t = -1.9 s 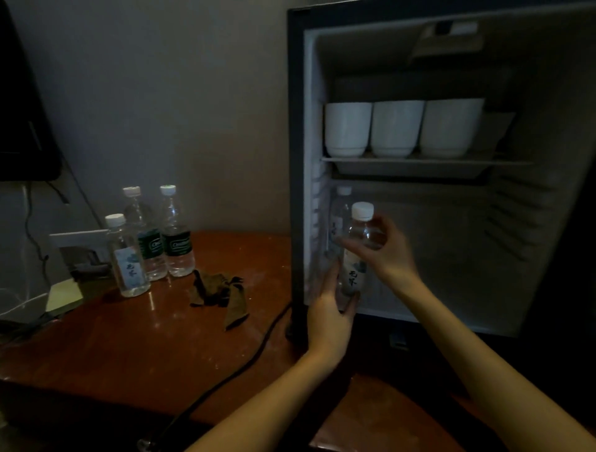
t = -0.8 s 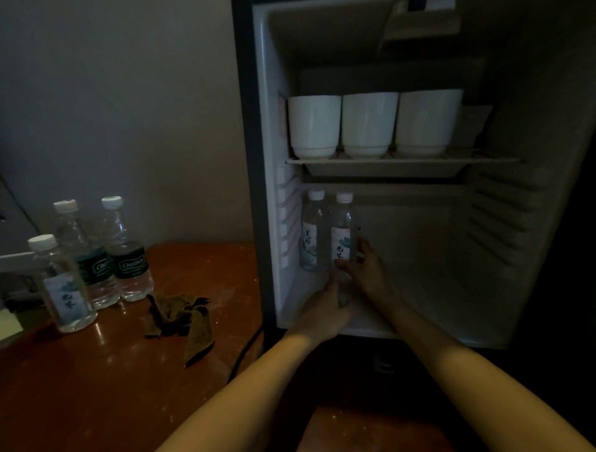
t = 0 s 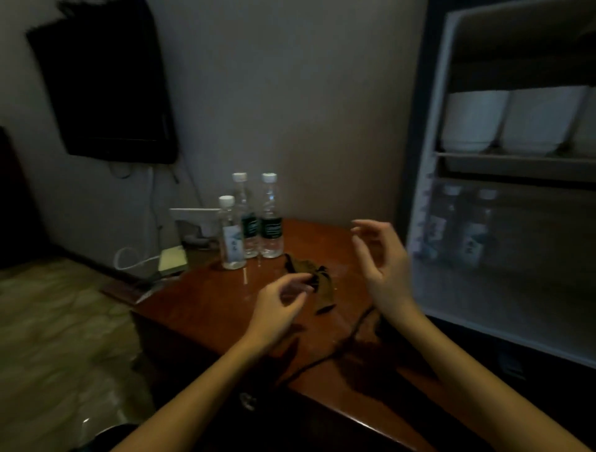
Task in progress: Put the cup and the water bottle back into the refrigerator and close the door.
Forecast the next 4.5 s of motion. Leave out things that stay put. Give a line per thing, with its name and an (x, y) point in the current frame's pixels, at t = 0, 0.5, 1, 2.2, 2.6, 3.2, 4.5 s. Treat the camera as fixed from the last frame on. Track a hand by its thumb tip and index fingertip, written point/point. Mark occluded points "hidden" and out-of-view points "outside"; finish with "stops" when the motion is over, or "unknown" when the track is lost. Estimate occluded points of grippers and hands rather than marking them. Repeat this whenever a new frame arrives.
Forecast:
small white-label water bottle: (231, 235) (231, 235) (241, 239) (527, 270) (518, 265) (514, 239) hidden
left hand: (305, 292)/(312, 275) (233, 243)/(213, 232) (238, 255)/(240, 252) (519, 300)/(528, 282) (501, 314)/(503, 285) (513, 292)/(517, 281) (277, 247)/(259, 225)
right hand: (357, 237)/(356, 223) (215, 222)/(237, 186) (222, 234)/(246, 208) (501, 268)/(522, 256) (505, 294)/(518, 271) (506, 258)/(514, 238) (252, 220)/(281, 208)

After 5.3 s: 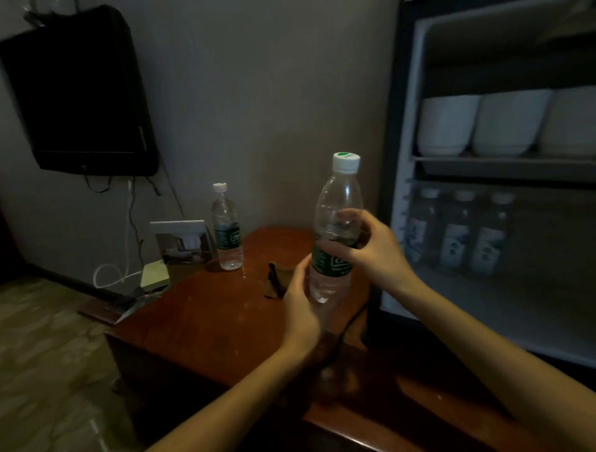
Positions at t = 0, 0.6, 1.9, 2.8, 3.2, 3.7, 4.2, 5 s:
tall green-label water bottle: (336, 231) (554, 270) (542, 236) hidden hidden (566, 224) stops
tall green-label water bottle: (226, 229) (226, 229) (226, 229) (226, 229) (226, 227) (282, 252) (569, 287) outside
left hand: (351, 289)/(322, 255) (580, 341)/(524, 288) (506, 301)/(502, 270) (235, 259)/(209, 242) (222, 247)/(223, 242) (302, 303)/(280, 275) (558, 360)/(552, 312) (542, 364)/(561, 315)
right hand: (319, 248)/(333, 220) (525, 284)/(547, 255) (521, 242)/(563, 227) (218, 233)/(245, 214) (210, 234)/(231, 223) (259, 276)/(281, 238) (532, 295)/(569, 266) (573, 308)/outside

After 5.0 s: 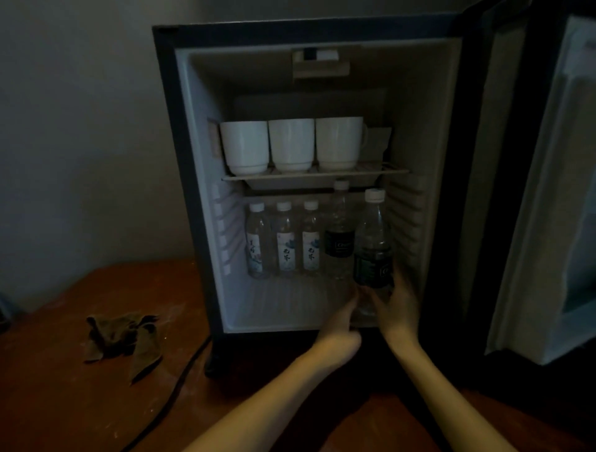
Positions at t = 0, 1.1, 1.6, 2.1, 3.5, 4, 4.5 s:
tall green-label water bottle: (372, 253) (369, 230) (369, 230) (369, 230) hidden hidden hidden
gray mini fridge door: (554, 196) (554, 196) (554, 196) outside hidden (337, 221) (339, 193)
left hand: (352, 336)/(360, 292) (370, 302)/(376, 269) (591, 365)/outside outside unknown
right hand: (362, 285)/(388, 256) (374, 301)/(369, 276) (580, 323)/(569, 295) outside unknown

